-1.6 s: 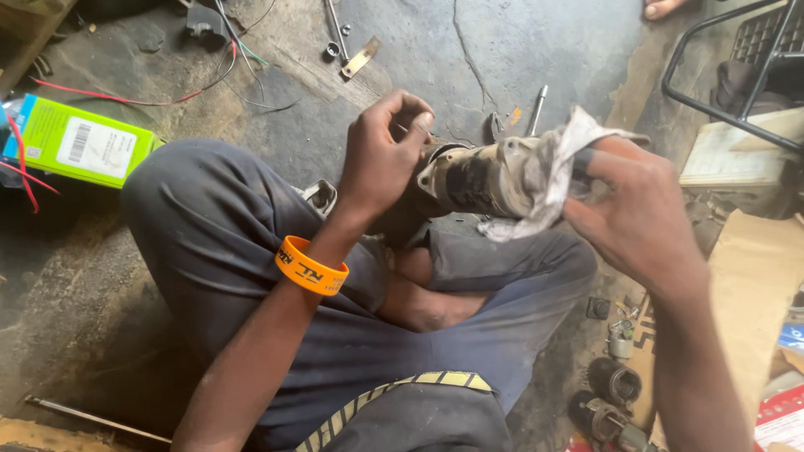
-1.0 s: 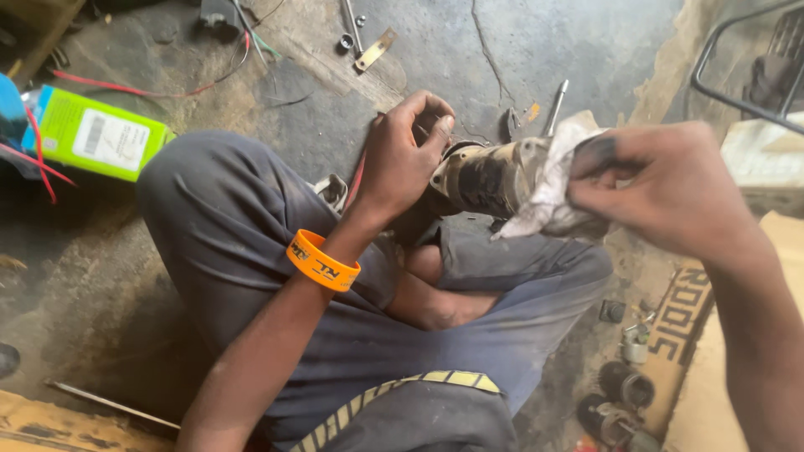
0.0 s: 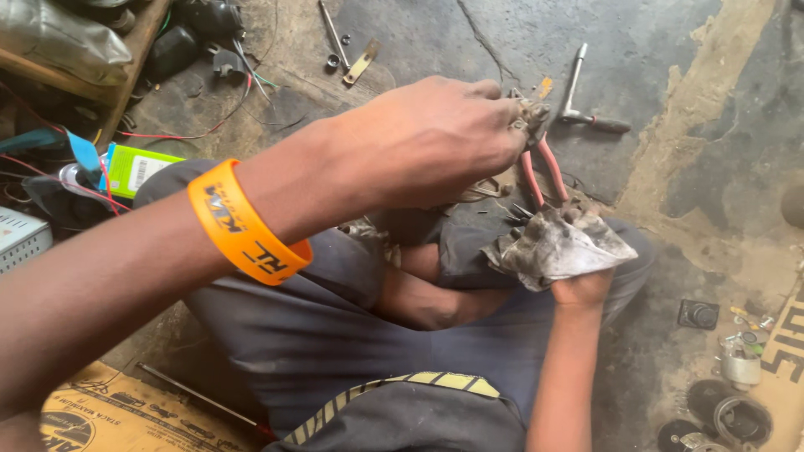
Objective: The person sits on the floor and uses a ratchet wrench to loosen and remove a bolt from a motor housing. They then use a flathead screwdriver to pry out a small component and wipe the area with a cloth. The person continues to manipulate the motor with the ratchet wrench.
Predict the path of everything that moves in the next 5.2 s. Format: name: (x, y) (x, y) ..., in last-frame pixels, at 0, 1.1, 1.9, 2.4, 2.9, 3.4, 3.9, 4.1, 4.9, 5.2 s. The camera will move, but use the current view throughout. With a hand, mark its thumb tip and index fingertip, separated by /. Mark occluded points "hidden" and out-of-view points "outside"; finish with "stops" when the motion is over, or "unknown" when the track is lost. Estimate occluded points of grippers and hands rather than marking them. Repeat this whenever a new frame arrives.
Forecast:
dirty white cloth: (562, 247) (553, 245) (552, 246) (527, 240) (512, 241) (625, 174) (638, 171) (643, 163) stops
ratchet wrench with socket extension: (572, 116) (572, 116) (572, 116) (572, 116) (572, 116) (572, 116) (572, 116) (574, 102) (699, 145) (689, 104)
left hand: (482, 166)/(492, 149) (481, 169)/(495, 143) (381, 32)/(382, 27) unknown
right hand: (610, 233)/(589, 216) (591, 235)/(572, 219) (598, 224)/(575, 217) (596, 220)/(582, 201) (585, 221)/(574, 207) (702, 185)/(702, 173) (681, 155)/(704, 137) (577, 133)/(584, 110) (689, 128)/(687, 130) (674, 114)/(665, 102)

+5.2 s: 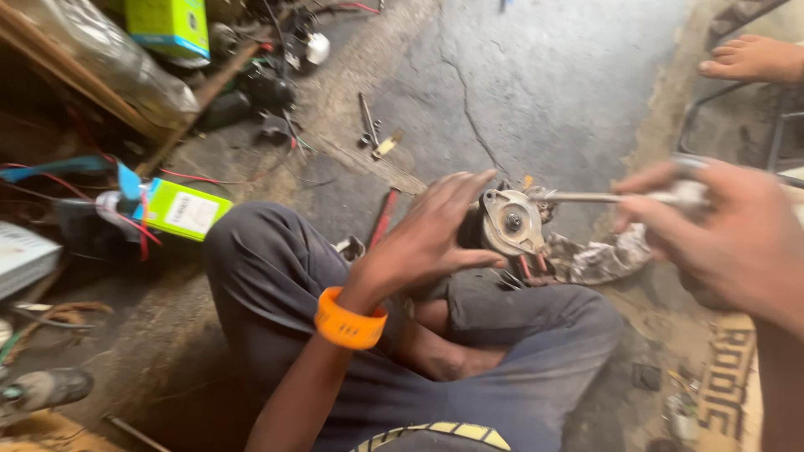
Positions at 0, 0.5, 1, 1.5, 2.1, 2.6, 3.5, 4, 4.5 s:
ratchet wrench with socket extension: (678, 197) (673, 242) (656, 246) (654, 255) (584, 255) (585, 253) (653, 248) (630, 241) (630, 245)
left hand: (501, 264)/(488, 171) (536, 276)/(548, 215) (522, 245)/(543, 196) (531, 271)/(501, 183) (520, 272)/(504, 184) (532, 248)/(548, 209) (530, 268)/(549, 220) (527, 274)/(549, 217) (518, 265)/(545, 212)
right hand: (640, 208)/(630, 200) (656, 260)/(644, 258) (617, 270)/(621, 271) (626, 289)/(655, 289) (622, 293)/(640, 279) (668, 291)/(638, 272) (655, 299)/(652, 276) (614, 272)/(583, 236) (605, 269)/(580, 225)

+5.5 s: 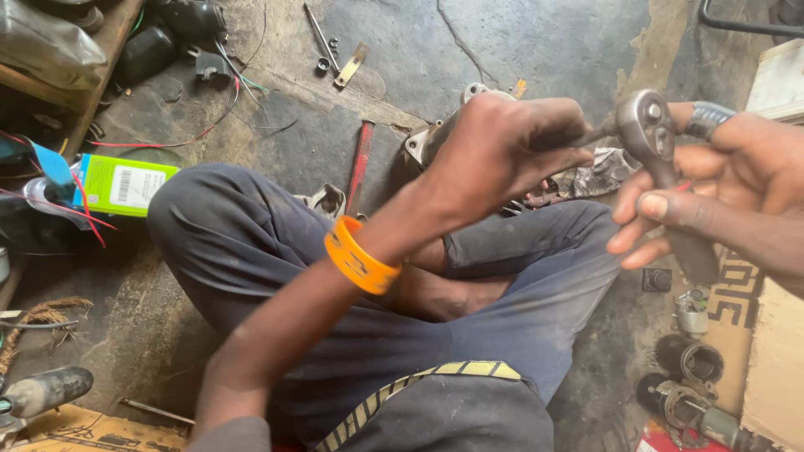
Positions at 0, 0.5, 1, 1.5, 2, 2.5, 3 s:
ratchet wrench with socket extension: (649, 138) (636, 140) (634, 137) (627, 141) (630, 139) (656, 84) (630, 150)
left hand: (591, 160)/(574, 139) (596, 155)/(588, 133) (569, 159)/(591, 141) (595, 167)/(544, 138) (540, 187)/(545, 164) (568, 147)/(588, 89) (554, 169)/(590, 139)
right hand: (655, 195)/(622, 134) (648, 198)/(615, 143) (643, 194)/(622, 116) (683, 221)/(694, 201) (715, 208)/(707, 187) (723, 169)/(707, 133) (708, 224)/(704, 203)

